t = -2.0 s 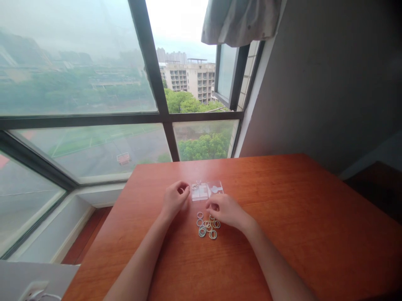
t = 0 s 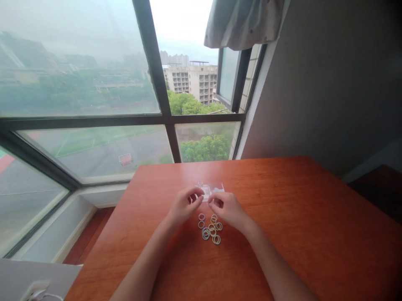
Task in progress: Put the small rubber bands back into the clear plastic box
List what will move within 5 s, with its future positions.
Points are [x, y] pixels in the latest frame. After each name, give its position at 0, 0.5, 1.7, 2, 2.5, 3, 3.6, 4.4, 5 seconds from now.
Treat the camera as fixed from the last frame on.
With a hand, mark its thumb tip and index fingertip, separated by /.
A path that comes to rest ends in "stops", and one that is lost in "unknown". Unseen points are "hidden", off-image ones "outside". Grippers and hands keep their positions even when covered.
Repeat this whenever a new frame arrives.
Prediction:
small yellow rubber band: [209, 201] [200, 193] hidden hidden hidden hidden [197, 199] [194, 188] hidden
left hand: [202, 198]/[204, 198] [199, 193]/[200, 194] [194, 204]/[197, 201] [195, 204]/[196, 203] [195, 204]/[197, 202] [196, 203]/[197, 204] [197, 201]/[197, 202] [194, 192]/[194, 188] [194, 194]/[194, 187]
right hand: [212, 204]/[209, 205] [214, 200]/[212, 199] [213, 204]/[208, 202] [210, 207]/[206, 198] [209, 206]/[205, 200] [209, 202]/[207, 205] [209, 201]/[206, 203] [215, 200]/[210, 197] [217, 220]/[214, 222]

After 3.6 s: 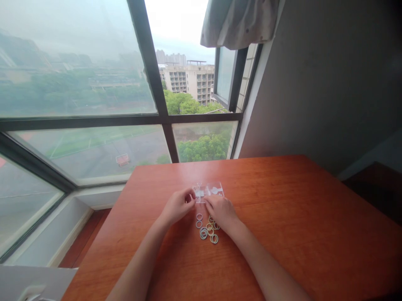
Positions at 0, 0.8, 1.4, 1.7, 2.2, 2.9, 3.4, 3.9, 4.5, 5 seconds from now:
small yellow rubber band: [195, 199] [192, 188] hidden hidden hidden hidden hidden hidden hidden hidden
small yellow rubber band: [209, 227] [209, 227] [209, 227] [209, 227] [209, 227] [209, 227] [208, 230] [207, 197] [201, 195] [193, 185]
left hand: [194, 201]/[194, 202] [191, 192]/[191, 188] [192, 193]/[191, 187] [192, 193]/[192, 188] [192, 193]/[192, 188] [192, 193]/[193, 188] [192, 193]/[194, 189] [205, 199]/[205, 202] [201, 196]/[201, 199] [191, 186]/[191, 186]
right hand: [206, 201]/[204, 203] [213, 199]/[207, 197] [215, 219]/[212, 221] [214, 231]/[210, 231] [214, 224]/[212, 228] [215, 222]/[212, 225] [212, 230]/[209, 233] [210, 198]/[209, 200] stops

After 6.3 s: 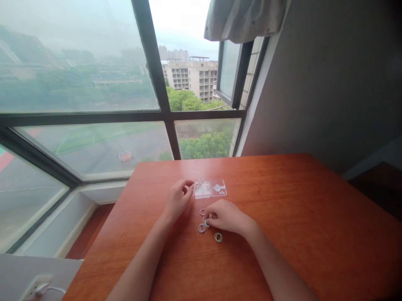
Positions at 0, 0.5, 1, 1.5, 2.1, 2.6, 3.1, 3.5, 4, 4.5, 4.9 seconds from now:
small purple rubber band: [205, 218] hidden hidden hidden [205, 214] [211, 194] [201, 186] [203, 181] hidden hidden hidden
small pink rubber band: [202, 212] [202, 212] [202, 212] [202, 212] [202, 212] [202, 212] [202, 212] [202, 212] [202, 212] [205, 212] [212, 191]
left hand: [193, 186]/[194, 186] [192, 187]/[194, 186] [193, 188]/[195, 186] [193, 188]/[195, 187] [193, 188]/[195, 187] [209, 197]/[211, 197] [199, 187]/[200, 188] [203, 181]/[203, 181] [197, 185]/[199, 184] [197, 186]/[199, 186] [210, 192]/[212, 193]
right hand: [211, 220]/[207, 222] [213, 214]/[208, 217] [205, 210]/[205, 208] [205, 212]/[205, 213] [205, 214]/[206, 215] [215, 197]/[214, 196] [213, 199]/[212, 200] [209, 207]/[208, 208] [203, 215]/[205, 214] [206, 212]/[206, 213] [213, 192]/[213, 193]

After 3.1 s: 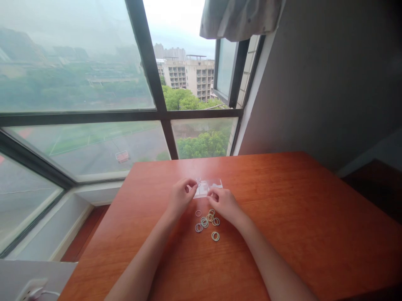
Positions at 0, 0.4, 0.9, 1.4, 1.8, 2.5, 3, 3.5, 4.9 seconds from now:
small pink rubber band: [198, 212] [198, 212] [198, 212] [201, 211] [208, 191] [199, 183] hidden hidden hidden
small lavender rubber band: [199, 227] [199, 227] [199, 227] [199, 227] [199, 227] [199, 227] [199, 227] [199, 227] [208, 188]
left hand: [196, 187]/[196, 188] [199, 180]/[200, 180] [193, 185]/[195, 184] [193, 186]/[195, 185] [206, 192]/[208, 192] [197, 183]/[198, 184] [192, 183]/[194, 182] [189, 182]/[191, 181] [203, 189]/[206, 190]
right hand: [210, 198]/[208, 199] [206, 207]/[205, 207] [200, 215]/[202, 214] [203, 212]/[203, 213] [210, 191]/[210, 192] [209, 200]/[207, 201] [206, 210]/[202, 211] [200, 229]/[198, 226] [211, 191]/[211, 190]

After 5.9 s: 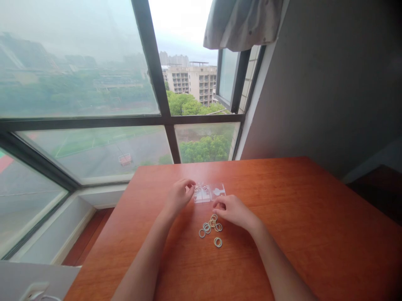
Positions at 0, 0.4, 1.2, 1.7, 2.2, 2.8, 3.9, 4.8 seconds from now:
small yellow rubber band: [213, 222] [213, 222] [214, 220] [214, 195] [205, 193] [195, 189] hidden hidden
small yellow rubber band: [212, 223] [212, 223] [212, 223] [212, 223] [212, 223] [212, 223] [211, 212] [202, 192]
left hand: [194, 187]/[196, 187] [196, 190]/[198, 190] [196, 191]/[199, 191] [206, 192]/[207, 192] [204, 195]/[206, 197] [192, 192]/[194, 193] [196, 191]/[197, 193] [200, 194]/[201, 196]
right hand: [216, 212]/[214, 212] [218, 223]/[214, 220] [219, 224]/[215, 225] [218, 198]/[219, 199] [217, 200]/[217, 200] [217, 203]/[216, 204] [213, 214]/[214, 215] [216, 200]/[216, 201]

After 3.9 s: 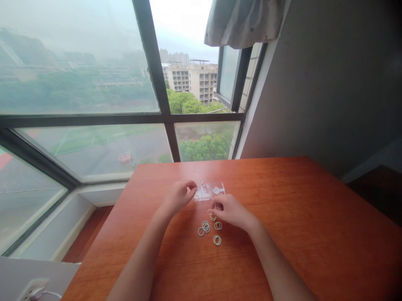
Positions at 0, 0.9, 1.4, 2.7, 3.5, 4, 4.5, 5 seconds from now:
small yellow rubber band: [210, 211] [201, 191] [196, 189] hidden hidden hidden hidden hidden
small yellow rubber band: [213, 217] [213, 217] [213, 217] [212, 199] [197, 191] hidden hidden hidden
small light blue rubber band: [219, 226] [219, 226] [219, 226] [219, 226] [219, 226] [219, 226] [219, 225] [214, 216]
left hand: [196, 189]/[197, 192] [199, 192]/[201, 195] [195, 191]/[197, 192] [212, 200]/[210, 203] [195, 193]/[196, 194] stops
right hand: [213, 212]/[214, 214] [216, 198]/[216, 200] [217, 201]/[216, 202] [215, 201]/[215, 203] [217, 206]/[217, 209] [216, 214]/[215, 214] [223, 224]/[222, 226] [219, 227]/[220, 224]

